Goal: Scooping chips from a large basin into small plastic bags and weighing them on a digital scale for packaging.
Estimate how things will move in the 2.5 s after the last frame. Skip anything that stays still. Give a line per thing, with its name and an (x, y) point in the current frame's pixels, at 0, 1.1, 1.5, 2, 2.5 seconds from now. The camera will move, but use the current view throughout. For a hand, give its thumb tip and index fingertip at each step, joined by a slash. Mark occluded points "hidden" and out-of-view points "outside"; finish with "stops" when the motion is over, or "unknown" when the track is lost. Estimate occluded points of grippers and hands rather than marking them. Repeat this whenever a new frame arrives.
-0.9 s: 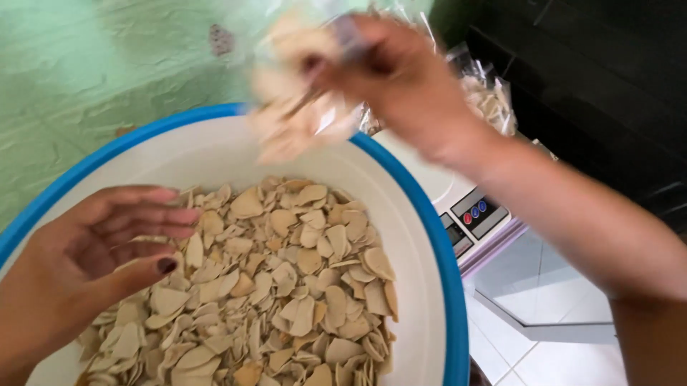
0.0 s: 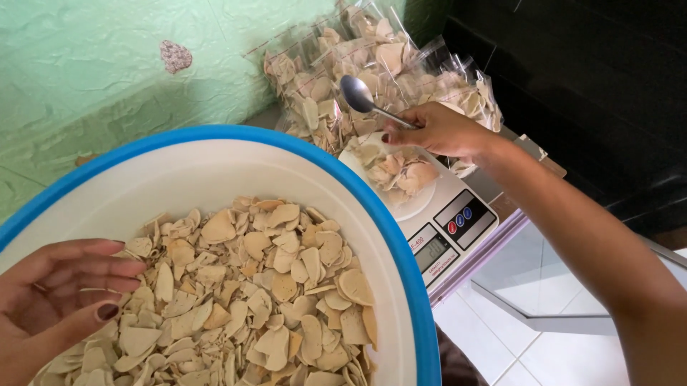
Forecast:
small clear plastic bag of chips: (395, 169) (386, 155) (373, 101) (146, 178) (84, 239)
metal spoon: (378, 109) (388, 80) (429, 23) (170, 91) (86, 138)
left hand: (115, 301)/(119, 244) (113, 303)/(118, 245) (117, 307)/(122, 251) (125, 321)/(108, 235) (121, 309)/(89, 232)
right hand: (385, 141)/(389, 146) (396, 122)/(390, 126) (409, 70)/(403, 67) (174, 141)/(164, 137) (130, 168)/(121, 179)

